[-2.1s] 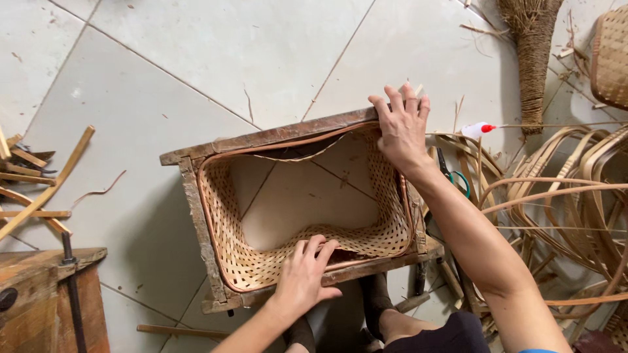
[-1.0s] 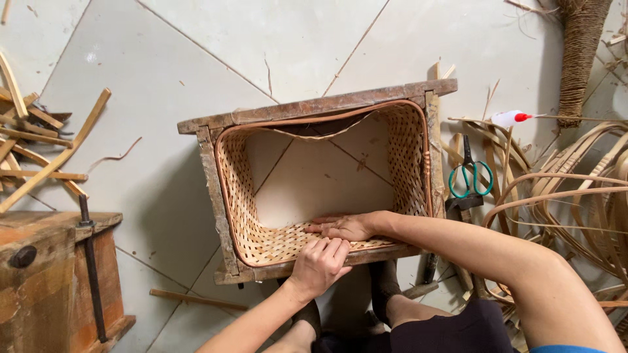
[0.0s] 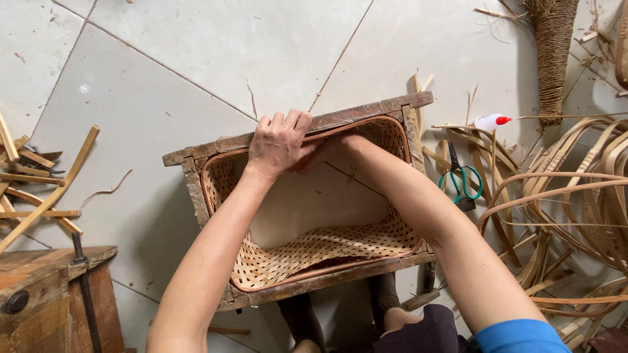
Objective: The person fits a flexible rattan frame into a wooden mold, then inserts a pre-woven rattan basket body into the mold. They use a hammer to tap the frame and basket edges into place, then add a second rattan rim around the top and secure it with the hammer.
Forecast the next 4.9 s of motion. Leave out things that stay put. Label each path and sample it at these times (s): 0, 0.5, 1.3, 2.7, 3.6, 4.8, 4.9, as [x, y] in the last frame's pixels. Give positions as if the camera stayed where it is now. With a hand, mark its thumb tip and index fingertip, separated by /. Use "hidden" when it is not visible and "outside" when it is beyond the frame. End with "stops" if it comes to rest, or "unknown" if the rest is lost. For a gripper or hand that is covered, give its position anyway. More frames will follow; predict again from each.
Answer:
woven rattan basket body: [312, 204] [311, 204] [300, 211] [312, 196] stops
pale rattan hoop: hidden hidden hidden [570, 257] [340, 184] [318, 187] [319, 187]
left hand: [313, 143]/[300, 120] [296, 118]/[297, 115] [299, 150]/[292, 117] [362, 241]/[371, 221] [345, 235]/[352, 228] [288, 159]/[285, 145] [289, 157]/[286, 148]
right hand: [304, 171]/[306, 170] [311, 167]/[320, 168] [371, 199]/[365, 186] outside [355, 120]/[360, 115] [407, 162]/[393, 145] [402, 169]/[399, 153]

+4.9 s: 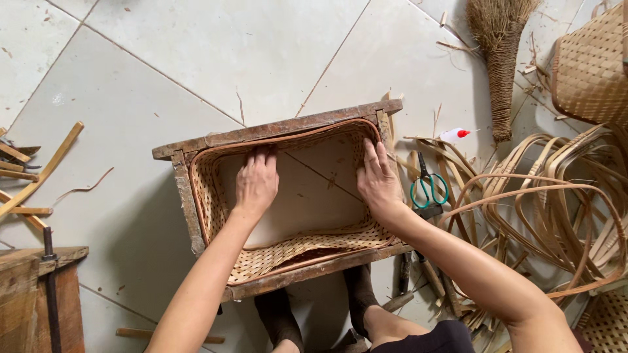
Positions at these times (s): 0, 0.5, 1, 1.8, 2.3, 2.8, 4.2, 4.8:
woven rattan basket body: [292, 201] [292, 201] [292, 201] [292, 201] [294, 196] [292, 194] [300, 184] [300, 184]
left hand: [271, 166]/[269, 158] [272, 149]/[274, 161] [256, 236]/[248, 232] [246, 249]/[243, 235] [280, 252]/[296, 248] [303, 268]/[304, 259] [294, 236]/[295, 234] [292, 228]/[296, 227]
right hand: [376, 181]/[373, 166] [370, 188]/[366, 177] [307, 234]/[307, 237] [303, 223]/[299, 220] [314, 243]/[303, 243] [327, 268]/[316, 258] [302, 231]/[302, 227] [312, 225]/[306, 221]

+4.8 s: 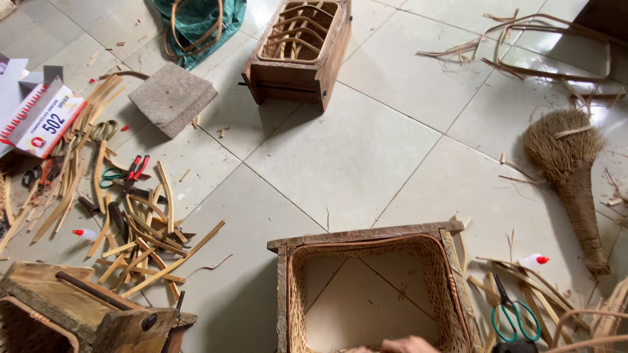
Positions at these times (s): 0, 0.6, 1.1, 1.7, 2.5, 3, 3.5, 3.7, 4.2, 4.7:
woven rattan basket body: [376, 299] [375, 314] [374, 315] [377, 311] [370, 310] stops
wooden-handled knife: outside outside outside outside outside [507, 324] [348, 218] [345, 210] [343, 202] [324, 218]
left hand: [364, 347]/[368, 346] [353, 251]/[356, 247] [354, 255]/[355, 250] [326, 256]/[320, 243] [268, 285]/[266, 283] [287, 268]/[282, 268] [295, 263]/[290, 260] [296, 261]/[291, 259] [297, 260]/[286, 258] [298, 302]/[289, 288]
right hand: [386, 348]/[380, 342] [374, 247]/[370, 240] [372, 253]/[373, 244] [380, 251]/[382, 246] outside [476, 310]/[477, 302] [314, 239]/[311, 233] [311, 238]/[318, 233] [310, 241]/[321, 236] [310, 255]/[300, 253]

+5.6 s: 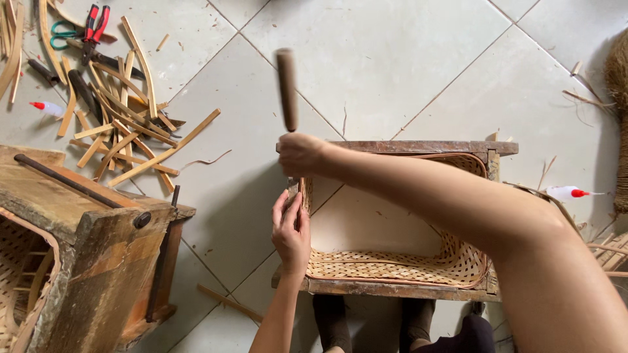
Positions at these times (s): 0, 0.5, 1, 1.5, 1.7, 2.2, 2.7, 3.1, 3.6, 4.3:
wooden-handled knife: [289, 118] [487, 211] outside outside outside outside outside outside outside hidden
left hand: [303, 209]/[299, 196] [306, 209]/[299, 198] [371, 310]/[378, 285] [340, 295]/[352, 276] [338, 293]/[348, 273] [334, 296]/[345, 276] [337, 293]/[348, 273] [343, 292]/[358, 270] [363, 293]/[376, 269] [380, 296]/[386, 273]
right hand: [304, 167]/[311, 159] [424, 172]/[418, 161] [454, 329]/[457, 332] [566, 337]/[576, 332] outside outside [585, 323]/[593, 309] outside outside outside

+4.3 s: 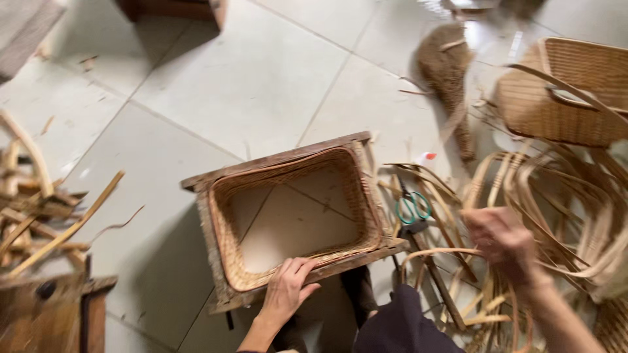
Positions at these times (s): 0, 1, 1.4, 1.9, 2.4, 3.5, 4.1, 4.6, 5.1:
pale rattan rim hoop: [545, 147] [310, 200] [304, 199] [304, 202] [307, 203] [304, 208] [295, 205] [295, 212] [291, 215]
left hand: [313, 286]/[311, 263] [255, 281]/[254, 275] [270, 305]/[253, 274] [272, 301]/[255, 280] [271, 297]/[251, 279] [269, 306]/[254, 288] [268, 312]/[255, 291] [268, 310]/[253, 292] [263, 312]/[247, 295]
right hand: [477, 228]/[470, 217] [303, 275]/[285, 270] [296, 271]/[283, 269] [294, 275]/[283, 274] [217, 215]/[228, 215] [299, 254]/[286, 249] [357, 154]/[364, 156] [364, 173]/[370, 173] [371, 175]/[371, 174]

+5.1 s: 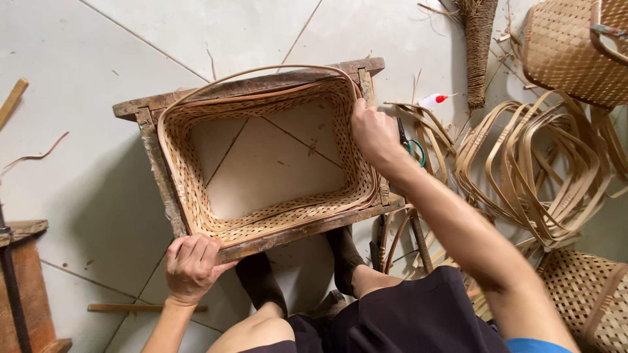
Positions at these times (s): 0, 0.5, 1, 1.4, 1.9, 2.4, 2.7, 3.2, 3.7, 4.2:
pale rattan rim hoop: [269, 155] [267, 157] [271, 154] [271, 153] [277, 146] [270, 155] [272, 156] [272, 165] [270, 179] [272, 177]
left hand: [235, 258]/[217, 242] [235, 260]/[216, 243] [235, 257]/[217, 240] [237, 251]/[219, 235] [241, 235]/[223, 221] [249, 245]/[230, 233] [246, 251]/[228, 240] [252, 257]/[229, 246] [257, 142]/[269, 111] [270, 128]/[276, 113]
right hand: [368, 114]/[368, 112] [330, 217]/[325, 211] [348, 223]/[343, 195] [374, 209]/[361, 190] [374, 195]/[363, 178] [363, 196]/[372, 190] [362, 213]/[358, 190] [283, 95]/[264, 82] [278, 136]/[271, 127] [363, 141]/[371, 127]

